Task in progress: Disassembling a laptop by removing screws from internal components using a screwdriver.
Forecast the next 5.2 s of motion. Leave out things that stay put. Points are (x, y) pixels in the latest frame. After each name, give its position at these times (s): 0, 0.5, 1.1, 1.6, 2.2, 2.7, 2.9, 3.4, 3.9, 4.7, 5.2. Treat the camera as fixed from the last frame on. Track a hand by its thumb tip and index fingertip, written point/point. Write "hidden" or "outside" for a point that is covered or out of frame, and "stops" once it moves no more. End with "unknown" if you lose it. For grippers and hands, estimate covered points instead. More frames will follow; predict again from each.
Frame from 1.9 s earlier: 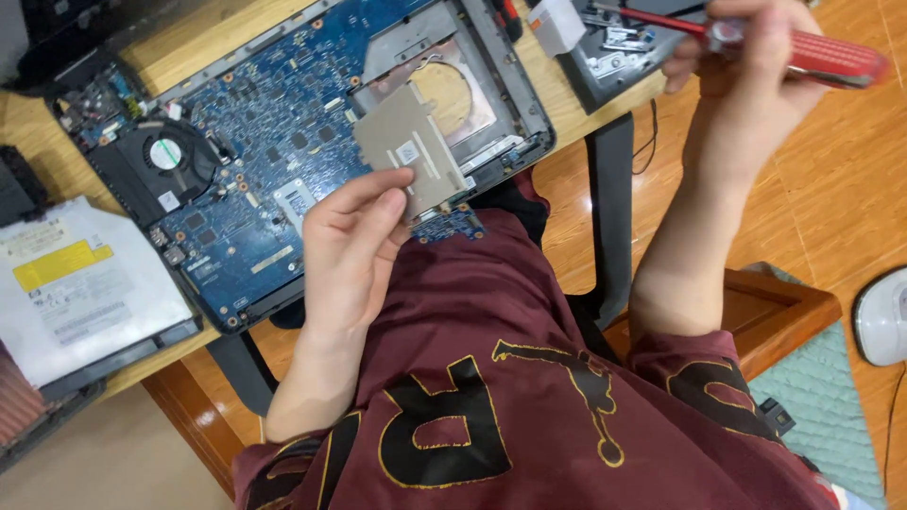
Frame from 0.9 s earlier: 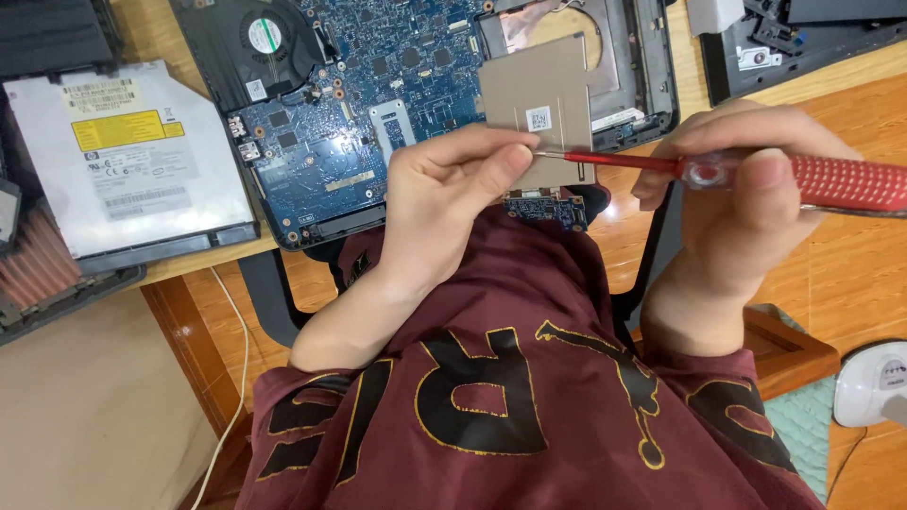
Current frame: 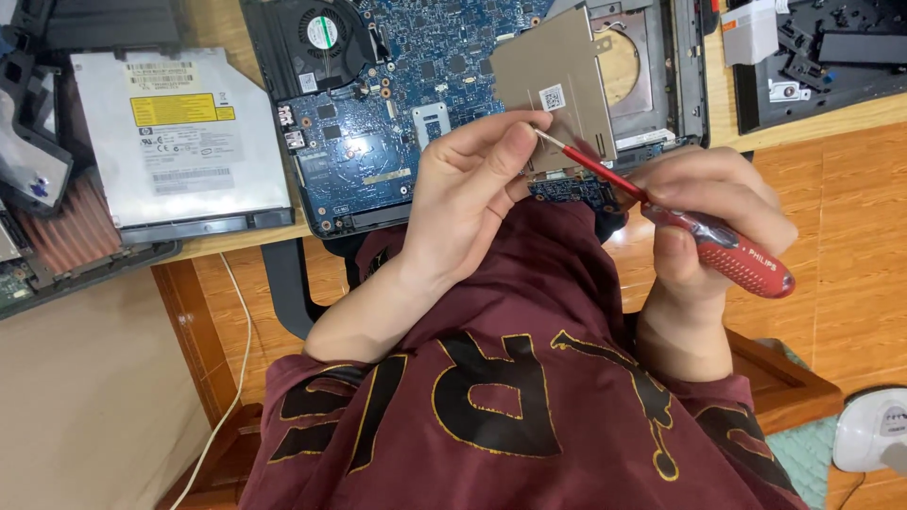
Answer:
red Philips screwdriver: (672, 218) (673, 211) (736, 217) (746, 222) (721, 239) (784, 162) (776, 138) (684, 132) (670, 147) (653, 153) (660, 160)
metal card-reader plate with small blue circuit board: (554, 99) (551, 97) (527, 73) (516, 60) (507, 62) (489, 93) (516, 116) (527, 128) (547, 148) (533, 155) (539, 159)
left hand: (516, 139)/(544, 120) (522, 145)/(537, 132) (534, 148)/(511, 72) (522, 137)/(411, 34) (525, 138)/(506, 89) (507, 126)/(519, 116) (531, 146)/(537, 126) (537, 146)/(556, 117) (563, 173)/(554, 143) (551, 180)/(558, 161) (560, 187)/(570, 166)
right hand: (661, 233)/(671, 187) (660, 230)/(669, 181) (753, 249)/(748, 187) (772, 245)/(764, 191) (729, 263)/(734, 208) (830, 234)/(803, 148) (785, 204)/(783, 114) (654, 139)/(666, 92) (633, 138)/(646, 121) (604, 135)/(623, 131) (615, 143)/(632, 139)

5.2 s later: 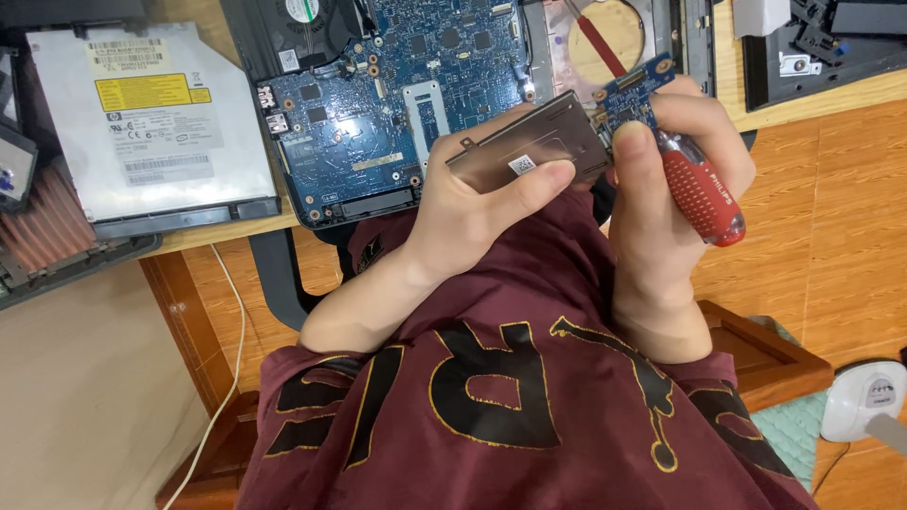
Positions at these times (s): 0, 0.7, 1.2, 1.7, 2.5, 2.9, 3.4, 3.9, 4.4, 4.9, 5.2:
red Philips screwdriver: (669, 144) (664, 133) (665, 137) (657, 142) (647, 142) (631, 146) (632, 148) (627, 147) (698, 128) (659, 205) (657, 206)
metal card-reader plate with small blue circuit board: (539, 143) (530, 130) (520, 111) (512, 97) (507, 88) (498, 100) (494, 102) (494, 112) (454, 57) (459, 73) (469, 91)
left hand: (560, 174)/(571, 150) (538, 161)/(562, 134) (552, 163)/(553, 119) (536, 161)/(531, 114) (551, 156)/(550, 123) (558, 154)/(544, 115) (556, 158)/(538, 108) (553, 151)/(546, 146) (520, 99)/(505, 84) (521, 101)/(507, 82) (527, 107)/(506, 77)
right hand: (621, 126)/(638, 122) (608, 108)/(627, 118) (614, 102)/(621, 132) (603, 110)/(615, 141) (593, 124)/(615, 117) (582, 128)/(604, 130) (581, 131)/(602, 129) (577, 129)/(597, 126) (682, 134)/(695, 102) (657, 212)/(674, 173) (657, 206)/(672, 172)

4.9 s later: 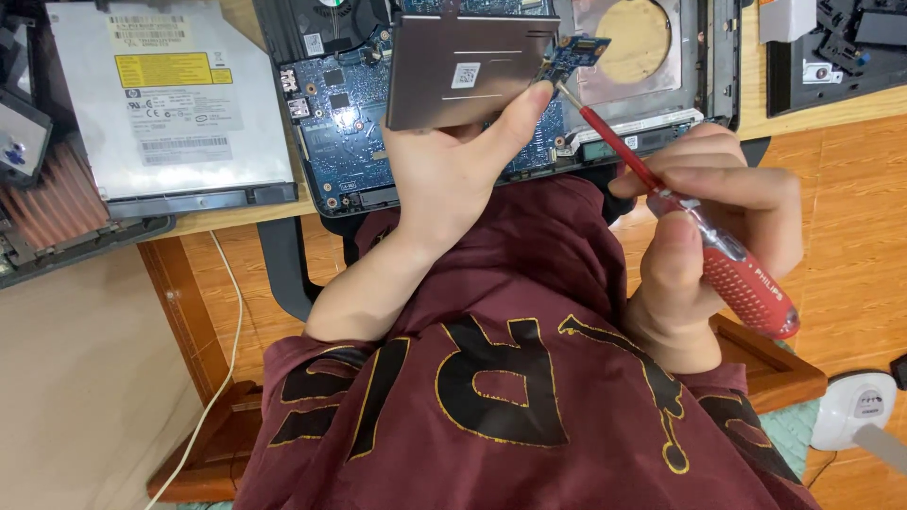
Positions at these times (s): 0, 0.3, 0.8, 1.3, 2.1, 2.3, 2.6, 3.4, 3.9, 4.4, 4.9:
red Philips screwdriver: (676, 210) (674, 210) (656, 214) (671, 193) (654, 175) (646, 173) (647, 169) (659, 178) (707, 171) (684, 166) (671, 161)
metal card-reader plate with small blue circuit board: (478, 71) (487, 90) (500, 102) (483, 88) (483, 197) (504, 229) (490, 200) (492, 104) (539, 135) (519, 125) (516, 125)
left hand: (539, 102)/(525, 82) (544, 108)/(525, 77) (541, 105)/(513, 93) (536, 94)/(512, 79) (526, 160)/(483, 146) (535, 194)/(504, 176) (525, 172)/(494, 146) (530, 107)/(519, 52) (545, 141)/(567, 67) (525, 120)/(549, 58) (520, 120)/(546, 60)
right hand: (676, 216)/(690, 179) (675, 209)/(688, 177) (632, 211)/(665, 185) (632, 218)/(711, 186) (637, 189)/(698, 163) (631, 186)/(674, 150) (633, 187)/(670, 152) (652, 180)/(694, 177) (688, 185)/(745, 168) (669, 176)/(721, 160) (660, 184)/(710, 159)

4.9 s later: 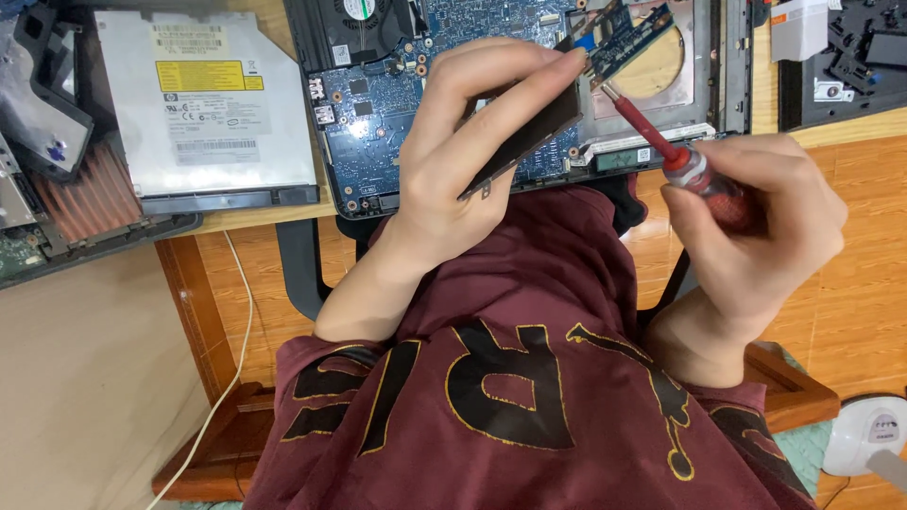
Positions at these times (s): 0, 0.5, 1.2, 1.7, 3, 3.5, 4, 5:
red Philips screwdriver: (683, 164) (690, 159) (692, 155) (692, 158) (686, 153) (673, 141) (690, 118) (698, 118)
metal card-reader plate with small blue circuit board: (536, 123) (538, 125) (540, 117) (538, 117) (539, 112) (543, 101) (557, 63) (565, 77)
left hand: (538, 120)/(567, 61) (536, 125)/(564, 62) (551, 120)/(569, 58) (545, 121)/(555, 92) (542, 116)/(553, 84) (551, 102)/(564, 62) (558, 78)/(588, 29) (570, 82)/(606, 26)
right hand: (672, 187)/(721, 163) (674, 171)/(703, 151) (674, 166)/(703, 134) (669, 175)/(719, 154) (667, 158)/(701, 147) (662, 154)/(695, 131) (671, 140)/(721, 98) (713, 126)/(728, 108)

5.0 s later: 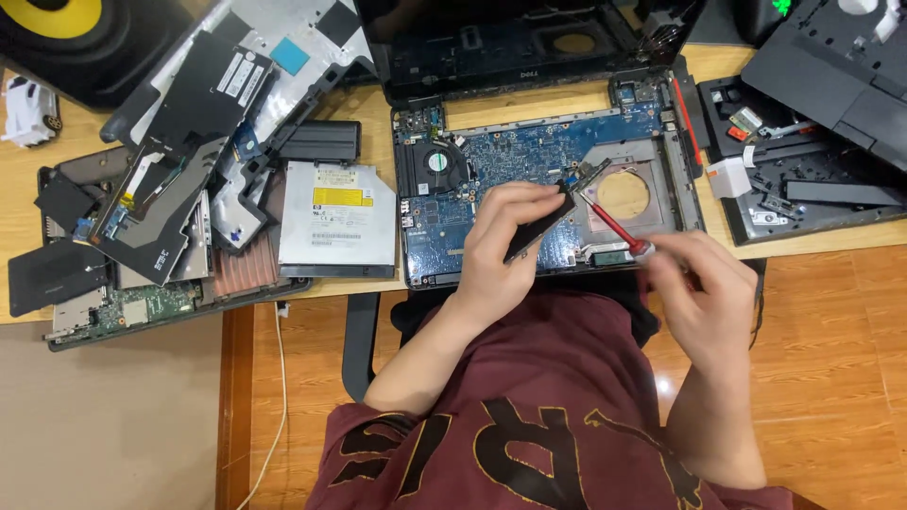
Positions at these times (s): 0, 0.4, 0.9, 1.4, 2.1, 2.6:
red Philips screwdriver: (638, 248) (638, 252) (637, 253) (630, 262) (630, 267) (623, 286)
metal card-reader plate with small blue circuit board: (543, 222) (542, 224) (543, 227) (544, 225) (542, 225) (510, 209)
left hand: (549, 227)/(556, 198) (543, 232)/(553, 201) (549, 232)/(556, 205) (541, 232)/(558, 206) (545, 233)/(561, 210) (527, 217)/(523, 198)
right hand: (649, 252)/(653, 241) (634, 263)/(649, 235) (628, 264)/(646, 237) (644, 260)/(623, 239) (643, 266)/(623, 257) (609, 294)/(605, 259)

